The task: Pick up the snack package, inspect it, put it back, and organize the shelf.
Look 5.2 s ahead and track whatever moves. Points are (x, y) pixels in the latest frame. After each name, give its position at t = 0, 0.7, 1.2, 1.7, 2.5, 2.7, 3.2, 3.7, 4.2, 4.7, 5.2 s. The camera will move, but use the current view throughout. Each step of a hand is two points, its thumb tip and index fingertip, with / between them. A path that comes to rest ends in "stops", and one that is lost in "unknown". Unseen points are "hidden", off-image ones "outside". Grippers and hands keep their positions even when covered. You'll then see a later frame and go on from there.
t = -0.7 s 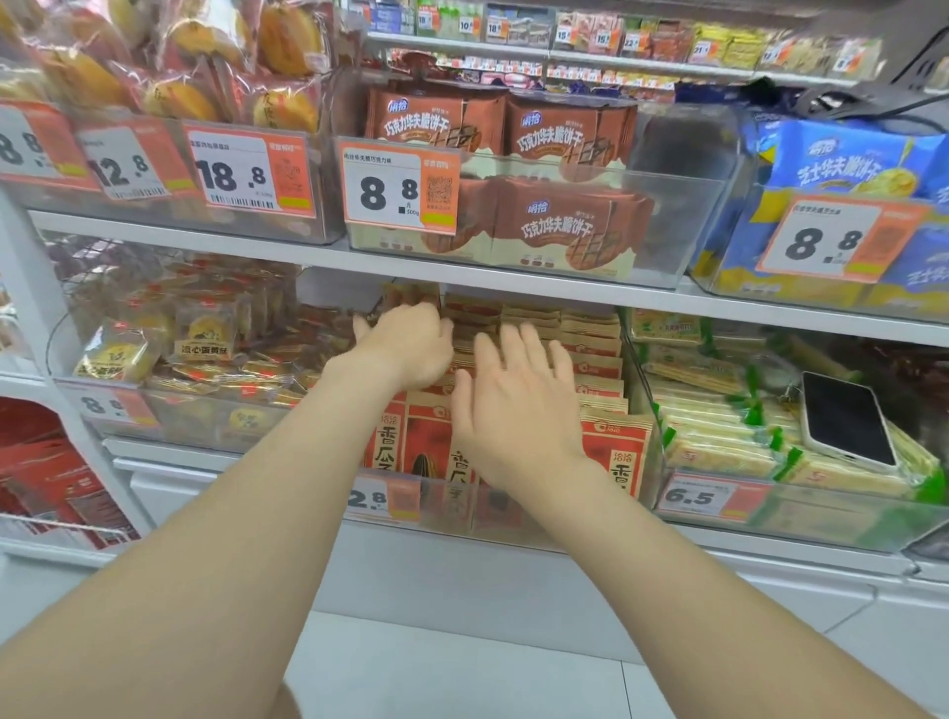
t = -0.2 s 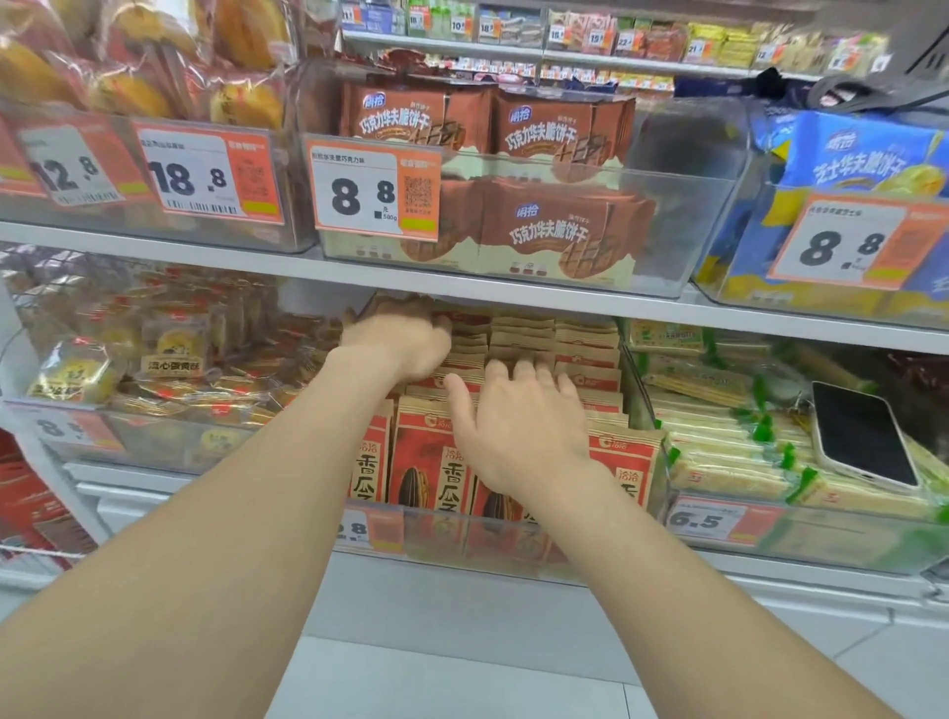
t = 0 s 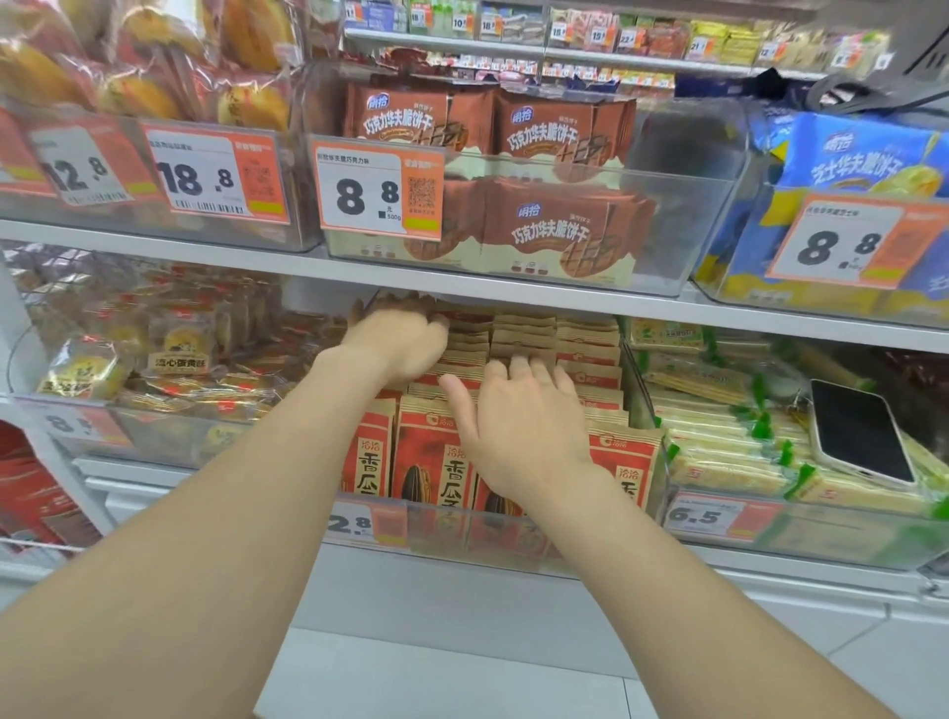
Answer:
bunch of red sunflower seed packets: (463, 408) (467, 395) (462, 397) (477, 397) (482, 398) (485, 400) (485, 399) (485, 400) (479, 400) (482, 394) (487, 405)
left hand: (433, 318)/(429, 320) (408, 395)/(410, 356) (411, 341)/(402, 346) (463, 366)/(440, 344) (421, 398)/(463, 328) (506, 413)/(559, 377) (538, 415)/(530, 369) (541, 420)/(511, 387) (483, 406)/(459, 350) (465, 405)/(467, 347) (449, 515)/(435, 475)
right hand: (451, 376)/(504, 382) (451, 388)/(491, 399) (483, 404)/(486, 368) (505, 390)/(515, 365) (557, 438)/(551, 343) (595, 425)/(583, 396) (582, 429)/(579, 394) (578, 432)/(583, 416) (497, 427)/(510, 365) (546, 426)/(515, 389) (550, 523)/(564, 391)

